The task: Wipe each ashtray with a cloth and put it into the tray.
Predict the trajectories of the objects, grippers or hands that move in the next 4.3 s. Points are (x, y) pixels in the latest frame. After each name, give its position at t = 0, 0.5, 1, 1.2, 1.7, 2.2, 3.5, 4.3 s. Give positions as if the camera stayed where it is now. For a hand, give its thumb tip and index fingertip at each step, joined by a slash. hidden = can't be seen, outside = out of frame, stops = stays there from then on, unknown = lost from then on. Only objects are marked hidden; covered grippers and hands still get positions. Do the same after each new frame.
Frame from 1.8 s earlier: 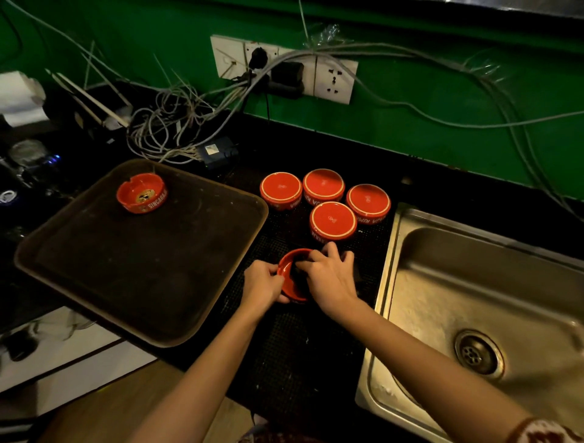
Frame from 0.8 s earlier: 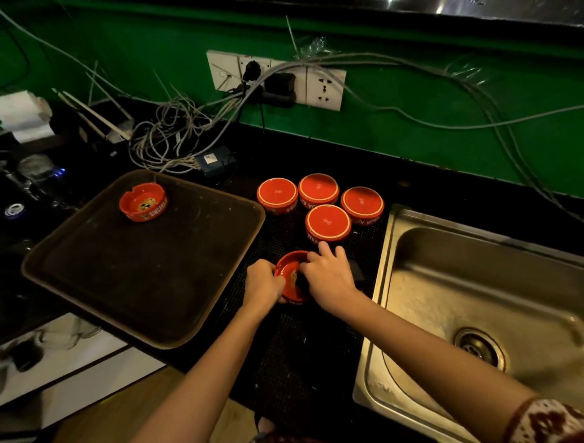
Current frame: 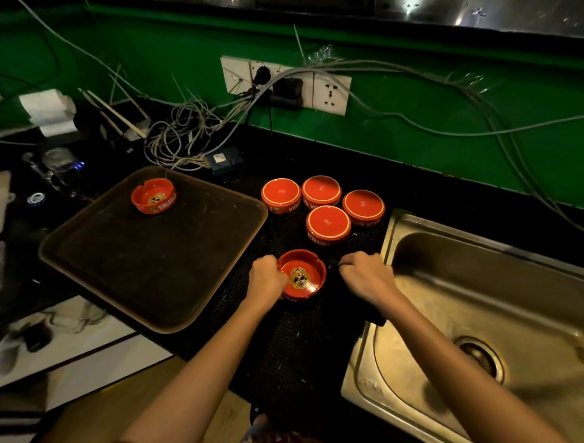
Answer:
red round ashtray: (300, 275) (281, 264) (211, 223) (197, 215) (196, 214) (190, 213) stops
red round ashtray: (328, 226) (328, 226) (328, 226) (328, 226) (328, 226) (328, 226) (326, 227) (308, 249)
dark green cloth: (365, 304) (320, 290) (244, 243) (230, 231) (223, 232) (237, 217) (342, 237) (310, 252)
left hand: (279, 276)/(280, 270) (258, 272)/(267, 267) (190, 229)/(189, 224) (177, 223)/(179, 222) (176, 218)/(179, 217) (214, 200)/(211, 192) (319, 228)/(311, 222) (301, 251)/(304, 247)
right hand: (349, 268)/(338, 260) (311, 258)/(308, 267) (224, 210)/(232, 215) (209, 202)/(218, 206) (208, 205)/(218, 210) (224, 188)/(238, 192) (344, 228)/(357, 226) (314, 254)/(310, 235)

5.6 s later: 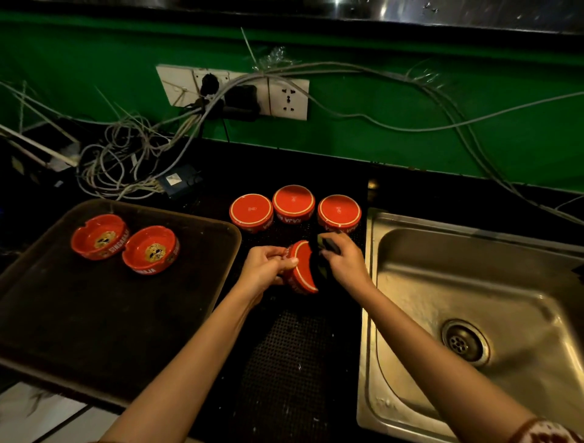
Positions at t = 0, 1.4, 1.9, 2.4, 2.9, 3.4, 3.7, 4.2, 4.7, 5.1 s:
red round ashtray: (304, 267) (292, 290) (283, 287) (275, 286) (281, 283) (270, 284) (263, 282) (267, 287) (268, 280) (259, 286)
dark green cloth: (323, 265) (318, 312) (296, 281) (295, 280) (321, 302) (289, 278) (286, 276) (305, 312) (287, 273) (269, 280)
left hand: (297, 264)/(291, 253) (282, 291)/(291, 259) (288, 284)/(284, 275) (281, 295)/(272, 283) (279, 301)/(266, 284) (267, 287)/(262, 266) (263, 287)/(255, 267) (260, 298)/(248, 282) (271, 284)/(263, 256) (257, 282)/(252, 267)
right hand: (324, 251)/(317, 235) (312, 267)/(306, 264) (291, 277)/(285, 264) (286, 271)/(281, 262) (304, 264)/(303, 260) (287, 270)/(282, 261) (278, 268)/(270, 258) (294, 268)/(294, 268) (282, 267)/(276, 255) (270, 266)/(258, 252)

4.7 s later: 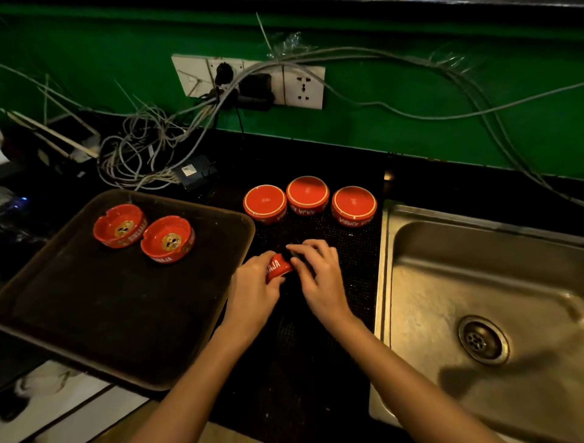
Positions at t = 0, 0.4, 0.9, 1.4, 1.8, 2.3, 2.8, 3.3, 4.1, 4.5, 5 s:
red round ashtray: (282, 271) (273, 276) (275, 273) (269, 269) (275, 270) (300, 266) (297, 274) (286, 283) (292, 277) (302, 270) (300, 269)
dark green cloth: (300, 265) (283, 271) (290, 280) (275, 281) (295, 279) (335, 278) (334, 293) (285, 266) (291, 281) (310, 284) (309, 281)
left hand: (284, 275)/(276, 248) (270, 273)/(266, 258) (264, 274)/(248, 266) (265, 266)/(262, 268) (264, 264)/(260, 268) (286, 288)/(289, 260) (286, 282)/(276, 265) (276, 283)/(277, 267) (276, 278)/(276, 263) (284, 262)/(279, 248) (283, 261)/(288, 258)
right hand: (296, 259)/(290, 246) (283, 257)/(271, 243) (300, 262)/(300, 245) (278, 266)/(270, 243) (301, 264)/(296, 247) (310, 249)/(312, 258) (315, 272)/(320, 261) (290, 280)/(289, 251) (291, 282)/(284, 271) (318, 304)/(304, 292) (316, 300)/(305, 287)

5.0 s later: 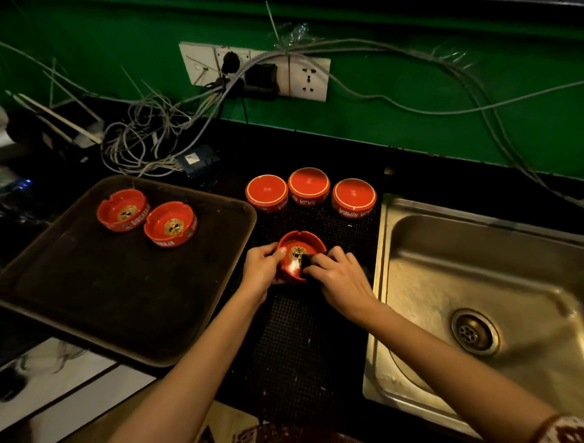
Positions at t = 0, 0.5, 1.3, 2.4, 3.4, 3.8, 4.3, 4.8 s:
red round ashtray: (300, 256) (298, 251) (296, 248) (298, 257) (274, 265) (210, 244) (212, 235) (213, 233)
dark green cloth: (308, 268) (307, 268) (307, 265) (304, 265) (323, 271) (257, 259) (250, 252) (248, 251)
left hand: (283, 247)/(289, 245) (288, 242)/(289, 253) (285, 238)/(280, 238) (284, 247)/(278, 238) (253, 260)/(251, 251) (189, 242)/(189, 246) (188, 231)/(190, 232) (188, 227)/(189, 226)
right hand: (315, 286)/(304, 273) (310, 278)/(300, 262) (310, 274)/(301, 262) (308, 268)/(301, 264) (303, 245)/(310, 236) (229, 237)/(245, 235) (231, 227)/(241, 221) (231, 222)/(241, 219)

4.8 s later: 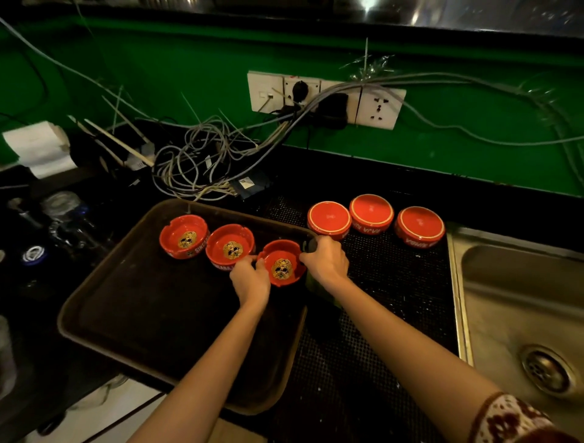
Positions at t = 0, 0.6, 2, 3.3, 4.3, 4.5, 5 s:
red round ashtray: (420, 227) (420, 227) (403, 276) (413, 294) (413, 299) (402, 301) (394, 293)
dark green cloth: (319, 283) (436, 265) (416, 261) (419, 278) (463, 318) (448, 309) (434, 305)
left hand: (258, 257)/(255, 255) (382, 240)/(385, 233) (403, 271)/(385, 265) (413, 285)/(412, 275) (395, 304)/(398, 274) (403, 299)/(403, 268) (387, 299)/(378, 275)
right hand: (302, 252)/(310, 249) (424, 235)/(435, 235) (412, 260)/(413, 243) (419, 273)/(406, 261) (438, 282)/(437, 272) (418, 282)/(418, 276) (417, 268)/(421, 270)

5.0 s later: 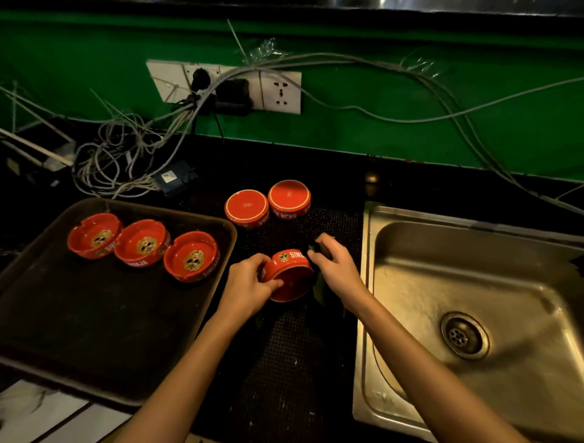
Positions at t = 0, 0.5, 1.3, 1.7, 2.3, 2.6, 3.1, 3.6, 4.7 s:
red round ashtray: (288, 275) (284, 276) (265, 270) (274, 270) (268, 266) (270, 265) (285, 268) (290, 283) (287, 290)
dark green cloth: (321, 283) (318, 294) (282, 260) (300, 284) (279, 262) (266, 277) (318, 288) (322, 289) (290, 291)
left hand: (281, 281)/(275, 259) (276, 288)/(267, 272) (266, 274)/(262, 258) (269, 275)/(250, 259) (261, 265)/(259, 264) (257, 263)/(259, 269) (279, 275)/(268, 247) (281, 311)/(279, 293) (271, 301)/(274, 283)
right hand: (308, 249)/(309, 251) (306, 253)/(308, 245) (275, 266)/(271, 253) (306, 249)/(307, 245) (281, 265)/(279, 240) (271, 292)/(258, 269) (310, 242)/(310, 254) (308, 279)/(318, 257) (283, 291)/(277, 280)

